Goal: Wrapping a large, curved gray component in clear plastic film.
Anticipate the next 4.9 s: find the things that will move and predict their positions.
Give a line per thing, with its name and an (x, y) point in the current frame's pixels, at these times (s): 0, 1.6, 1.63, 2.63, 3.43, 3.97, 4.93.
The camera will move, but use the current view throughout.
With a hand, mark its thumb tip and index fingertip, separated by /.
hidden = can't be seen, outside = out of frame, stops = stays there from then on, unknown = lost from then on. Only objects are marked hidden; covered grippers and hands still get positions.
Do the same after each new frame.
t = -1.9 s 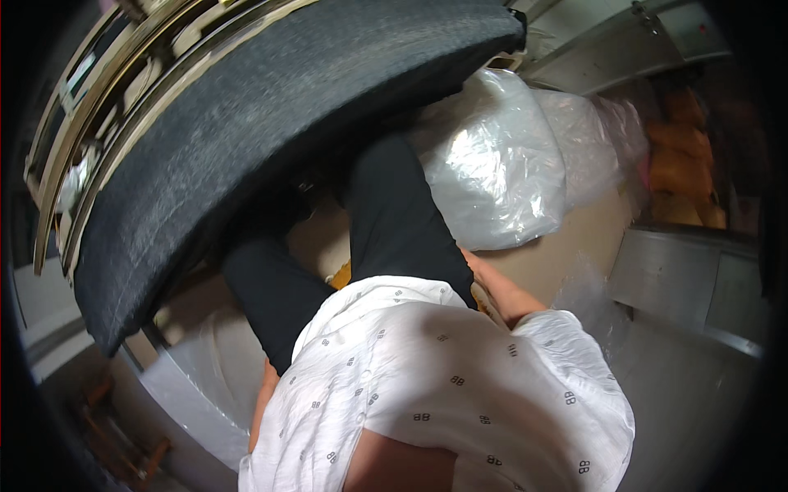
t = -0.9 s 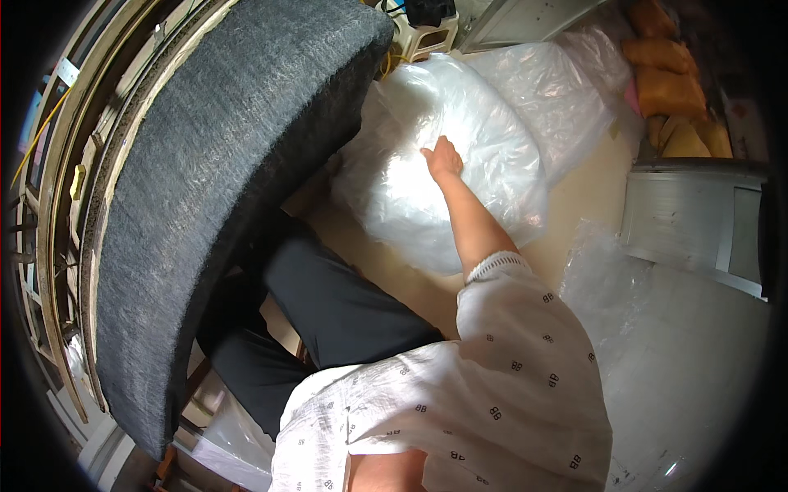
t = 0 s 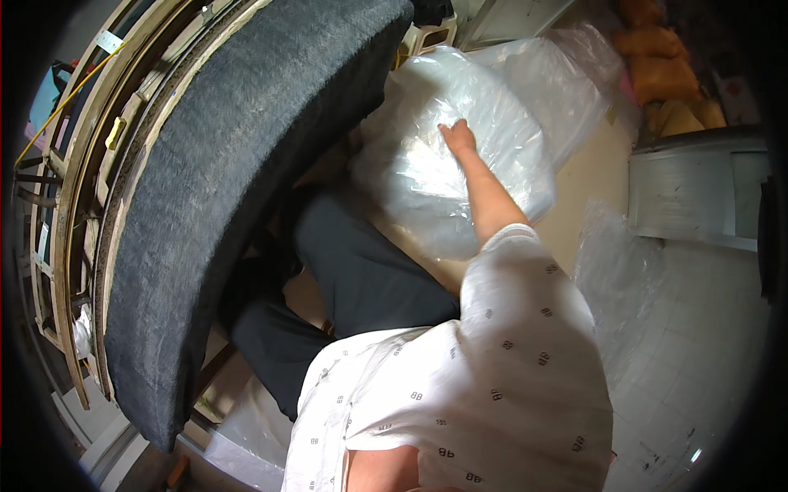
clear plastic sheet: (449, 150) (210, 340) (214, 342) (210, 334) (210, 322) (219, 311) (232, 238)
clear plastic sheet: (250, 443) (250, 443) (250, 443) (250, 443) (250, 443) (250, 443) outside
right hand: (440, 129)/(455, 129) (266, 72)/(255, 49) (271, 70)/(261, 48) (323, 30)/(316, 8) (320, 12)/outside outside (195, 97)/(189, 79)

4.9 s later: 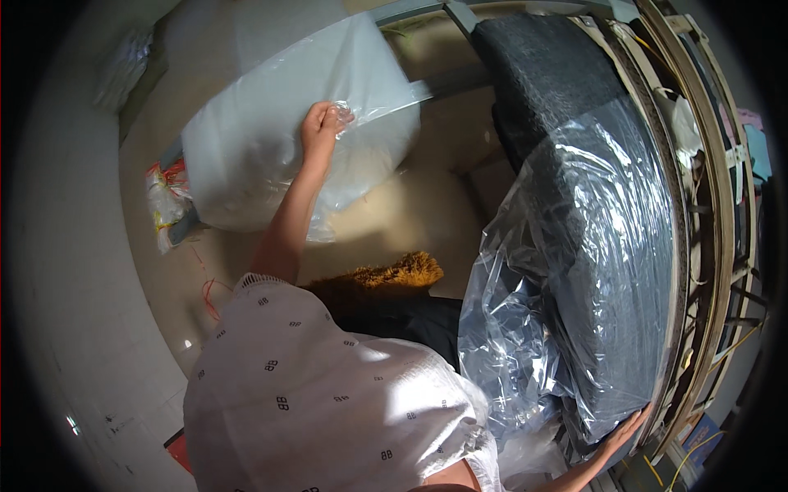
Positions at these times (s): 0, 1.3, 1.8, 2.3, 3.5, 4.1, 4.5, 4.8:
clear plastic sheet: (295, 123) (308, 132) (514, 388) (482, 456) (569, 336) (561, 300) (568, 296) (569, 292)
left hand: (338, 107)/(340, 107) (463, 206)/(455, 196) outside (536, 478)/(535, 472) (624, 29)/(618, 10) (529, 82)/(522, 71) (622, 97)/(613, 72) (629, 129)/(619, 107)
right hand: (641, 414)/(652, 404) (608, 302)/(599, 281) (590, 486)/(596, 468) outside (613, 462)/(607, 464) (606, 444)/(596, 454) stops

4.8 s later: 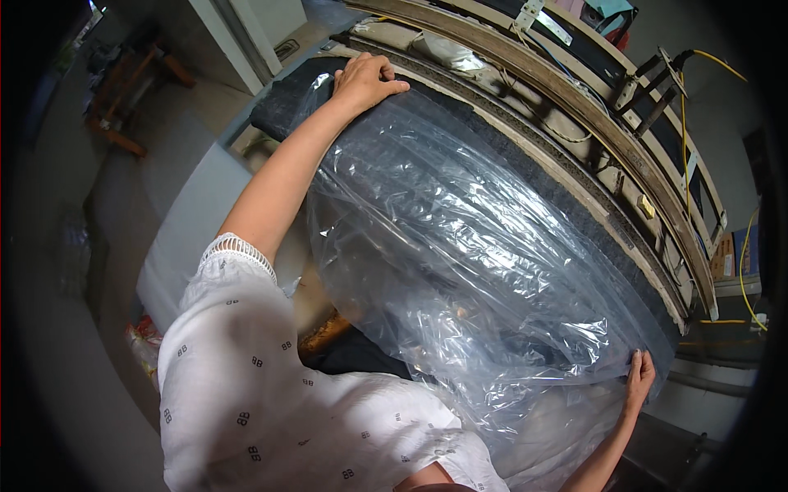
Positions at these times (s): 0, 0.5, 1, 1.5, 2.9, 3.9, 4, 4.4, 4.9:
clear plastic sheet: (480, 240) (476, 240) (478, 247) (466, 252) (476, 310) (484, 266) (484, 263) (489, 260) (486, 270)
clear plastic sheet: (474, 252) (466, 258) (464, 260) (454, 263) (528, 342) (532, 299) (534, 294) (540, 281) (552, 289)
left hand: (403, 89)/(386, 81) (386, 86)/(379, 82) (383, 113)/(365, 101) (343, 89)/(336, 89) (293, 62)/(288, 58) (313, 49)/(309, 49) (313, 43)/(311, 44) (333, 32)/(330, 34) (309, 34)/(315, 42)
right hand: (637, 352)/(638, 368) (637, 352)/(637, 366) (639, 351)/(638, 364) (630, 367)/(631, 369) (662, 371)/(661, 369) (682, 334)/(682, 333) (679, 329)/(679, 327) (684, 310)/(683, 311) (692, 318)/(689, 325)

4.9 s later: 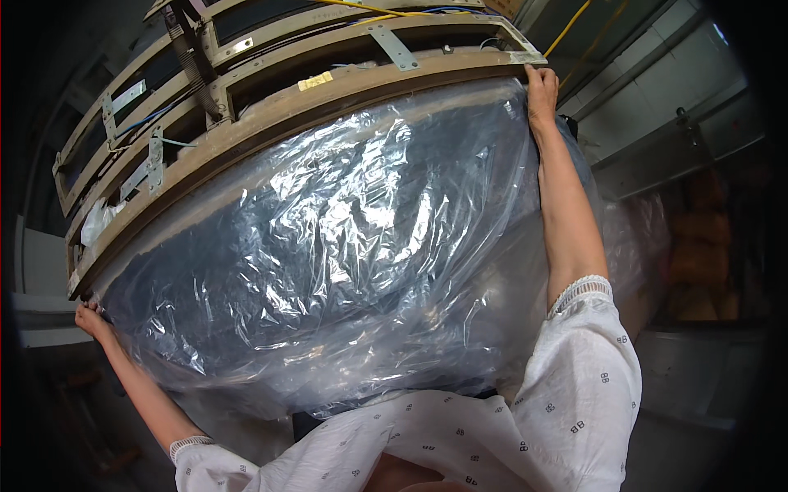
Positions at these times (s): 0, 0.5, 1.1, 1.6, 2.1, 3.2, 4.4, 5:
clear plastic sheet: (339, 252) (331, 264) (378, 366) (355, 405) (405, 372) (272, 300) (314, 266) (376, 340)
clear plastic sheet: (339, 252) (331, 264) (378, 366) (355, 405) (405, 372) (269, 370) (289, 371) (390, 345)
left hand: (78, 305)/(85, 304) (67, 315)/(68, 309) (434, 234)/(411, 185) unknown
right hand: (523, 66)/(531, 73) (511, 95)/(517, 98) (534, 238)/(539, 232) (496, 290)/(495, 288) (649, 183)/(643, 173) (446, 84)/(449, 74) (383, 346)/(369, 330) (684, 211)/(684, 193)

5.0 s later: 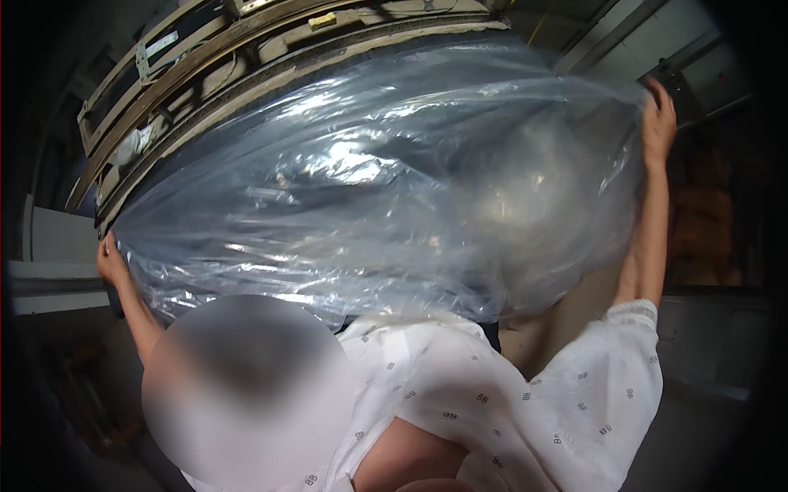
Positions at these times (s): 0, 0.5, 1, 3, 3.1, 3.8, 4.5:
clear plastic sheet: (369, 191) (351, 182) (352, 175) (328, 163) (327, 164) (318, 184) (371, 219)
clear plastic sheet: (382, 197) (357, 188) (351, 180) (328, 163) (327, 164) (318, 184) (371, 219)
left hand: (107, 236)/(106, 238) (103, 283)/(101, 285) (104, 285)/(101, 286) (90, 238)/(94, 240) (89, 240)/(94, 240) (69, 274)/(65, 271) (281, 142)/(281, 143)
right hand: (649, 100)/(645, 85) (482, 78)/(492, 61) (478, 54)/(483, 49) (475, 15)/(489, 20) (477, 14)/(489, 20) (466, 44)/(472, 55) (519, 141)/(524, 141)

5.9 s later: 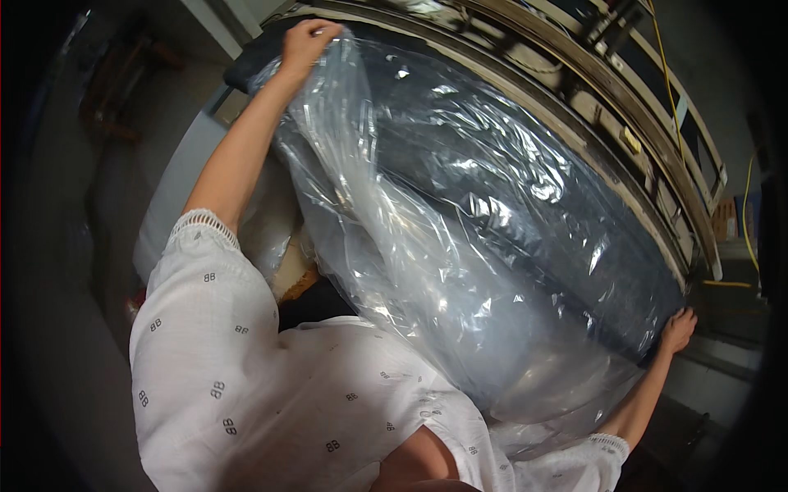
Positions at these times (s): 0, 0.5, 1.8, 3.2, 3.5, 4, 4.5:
clear plastic sheet: (499, 215) (484, 201) (514, 258) (484, 258) (483, 220) (494, 210) (495, 209)
clear plastic sheet: (431, 252) (371, 216) (486, 276) (484, 258) (483, 220) (494, 210) (495, 209)
left hand: (343, 28)/(338, 26) (353, 22)/(345, 19) (256, 45)/(253, 44) (174, 76)/(180, 70) (265, 16)/(267, 13) outside outside/(283, 2)
right hand: (681, 305)/(682, 308) (358, 96)/(376, 61) (604, 361)/(609, 367) (676, 251)/(674, 249) (678, 254)/(677, 255) (676, 248)/(677, 253) (686, 254)/(683, 262)

